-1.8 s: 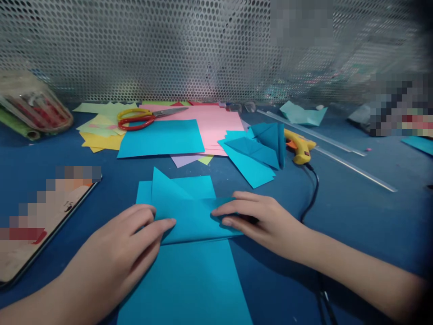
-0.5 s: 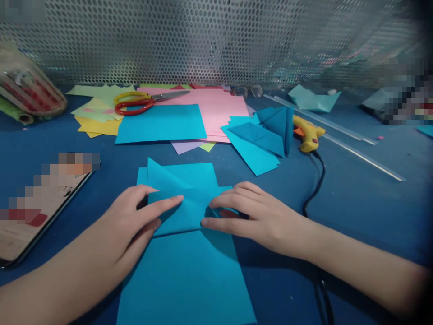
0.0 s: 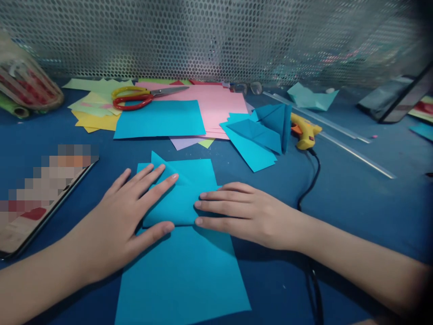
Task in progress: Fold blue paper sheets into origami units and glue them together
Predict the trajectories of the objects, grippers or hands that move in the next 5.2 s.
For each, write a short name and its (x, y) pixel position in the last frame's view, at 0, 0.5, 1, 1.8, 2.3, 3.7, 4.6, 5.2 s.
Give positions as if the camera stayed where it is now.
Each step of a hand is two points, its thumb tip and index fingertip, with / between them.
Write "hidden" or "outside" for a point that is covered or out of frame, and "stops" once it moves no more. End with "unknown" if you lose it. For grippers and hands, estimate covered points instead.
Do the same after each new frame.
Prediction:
left hand: (171, 226)/(179, 177) (174, 226)/(181, 174) (169, 207)/(181, 178) (171, 221)/(182, 182) (170, 217)/(188, 188) (169, 219)/(188, 187) (166, 225)/(186, 188) (168, 225)/(185, 189)
right hand: (223, 224)/(197, 222) (220, 231)/(194, 228) (214, 239)/(188, 220) (217, 232)/(185, 227) (213, 221)/(187, 204) (225, 219)/(186, 229) (224, 216)/(186, 227) (203, 215)/(168, 226)

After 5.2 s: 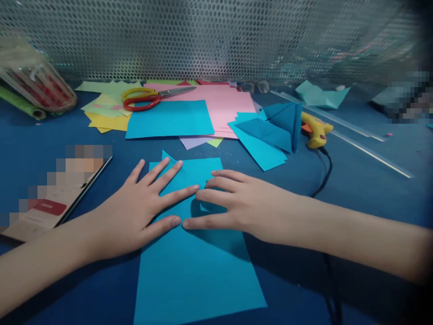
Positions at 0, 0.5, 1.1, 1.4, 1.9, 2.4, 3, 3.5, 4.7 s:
creased blue paper sheet: (191, 198) (192, 199) (197, 198) (197, 197) (191, 199) (189, 197) (184, 195) (182, 197) (194, 198)
left hand: (182, 221)/(197, 187) (182, 223)/(198, 188) (180, 221)/(200, 188) (181, 221)/(199, 187) (176, 213)/(195, 188) (174, 218)/(194, 187) (159, 270)/(189, 184) (160, 270)/(190, 185) (179, 236)/(187, 219)
right hand: (217, 212)/(183, 222) (223, 212)/(191, 224) (278, 211)/(238, 224) (303, 212)/(259, 224) (202, 224)/(174, 214) (202, 227)/(170, 223) (186, 227)/(153, 227) (190, 226)/(161, 228) (244, 231)/(219, 226)

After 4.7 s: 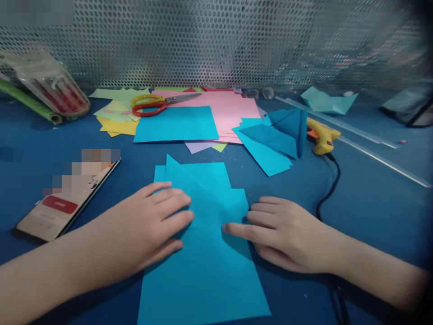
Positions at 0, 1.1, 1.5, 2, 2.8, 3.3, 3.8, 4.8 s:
creased blue paper sheet: (198, 201) (196, 201) (196, 203) (206, 207) (202, 257) (196, 261) (198, 256) (199, 255)
left hand: (184, 238)/(191, 222) (162, 237)/(140, 249) (155, 203)/(174, 170) (162, 258)/(189, 175) (175, 219)/(202, 205) (180, 239)/(197, 226) (170, 233)/(201, 216) (173, 239)/(204, 226)
right hand: (248, 235)/(223, 230) (248, 232)/(223, 230) (243, 226)/(236, 171) (258, 206)/(244, 212) (229, 220)/(210, 216) (231, 209)/(213, 209) (229, 218)/(208, 220) (234, 217)/(210, 219)

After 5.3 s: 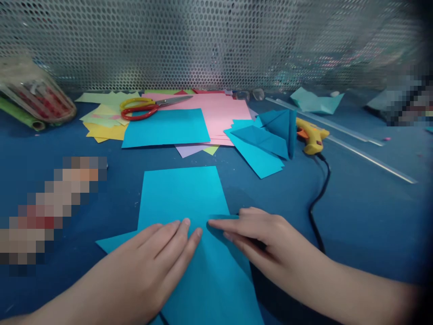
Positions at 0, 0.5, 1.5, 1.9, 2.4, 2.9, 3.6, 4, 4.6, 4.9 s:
creased blue paper sheet: (189, 271) (192, 270) (175, 254) (175, 255) (176, 250) (175, 243) (176, 240) (177, 240) (176, 233) (175, 231)
blue paper strip: hidden hidden (229, 263) (230, 264) (235, 260) (233, 256) (235, 254) (237, 253) (235, 244) (233, 243)
left hand: (172, 266)/(195, 242) outside/(209, 243) (160, 248)/(201, 240) (158, 250)/(203, 234) (193, 285)/(208, 236) (194, 280)/(205, 227) (192, 274)/(210, 234) (192, 276)/(210, 231) (189, 263)/(210, 232) (189, 260)/(210, 233)
right hand: (227, 226)/(203, 231) (216, 246)/(200, 233) (223, 229)/(213, 233) (225, 230)/(211, 237) (226, 219)/(213, 226) (227, 215)/(213, 220) (228, 216)/(213, 218) (230, 213)/(215, 215) (227, 224)/(217, 222) (225, 226)/(217, 224)

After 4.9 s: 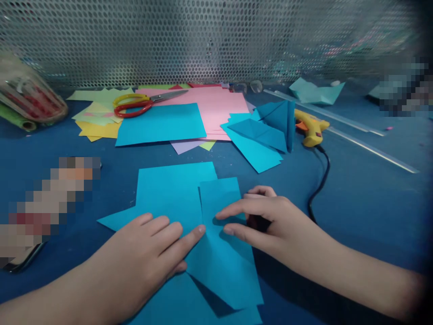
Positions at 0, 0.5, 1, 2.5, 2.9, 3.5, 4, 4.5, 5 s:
creased blue paper sheet: (169, 229) (171, 228) (172, 228) (173, 220) (174, 219) (174, 221) (176, 222) (179, 223) (173, 227)
blue paper strip: (229, 239) (232, 237) (232, 232) (229, 212) (229, 213) (227, 212) (228, 213) (231, 207) (247, 156)
left hand: (183, 259)/(206, 230) (160, 252)/(206, 241) (160, 256)/(211, 244) (168, 251)/(211, 243) (196, 292)/(222, 258) (202, 323)/(229, 262) (208, 320)/(229, 265) (206, 322)/(233, 269) (179, 244)/(188, 194)
right hand: (220, 223)/(212, 221) (225, 219)/(216, 221) (227, 232)/(217, 233) (228, 223)/(218, 230) (229, 226)/(218, 231) (230, 240)/(219, 233) (231, 239)/(220, 235) (236, 231)/(221, 229) (248, 173)/(236, 152)

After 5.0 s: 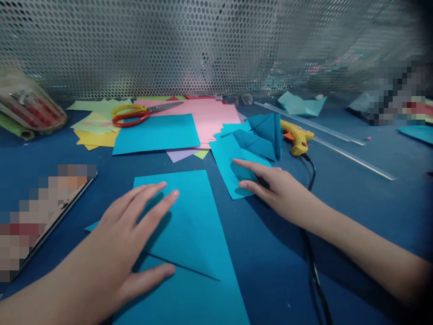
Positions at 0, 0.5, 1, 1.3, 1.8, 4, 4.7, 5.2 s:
creased blue paper sheet: (166, 235) (161, 234) (181, 244) (184, 260) (185, 266) (193, 239) (190, 234) (189, 233)
left hand: (172, 252)/(181, 202) (152, 238)/(157, 181) (146, 272)/(194, 252) (149, 291)/(202, 275) (145, 275)/(156, 295) (150, 280)/(178, 262) (179, 296)/(197, 252) (182, 304)/(195, 248)
right hand: (239, 182)/(228, 161) (252, 160)/(247, 149) outside (227, 316)/(194, 276) outside/(204, 291) (219, 226)/(240, 246) (220, 215)/(205, 221) (218, 214)/(202, 208)

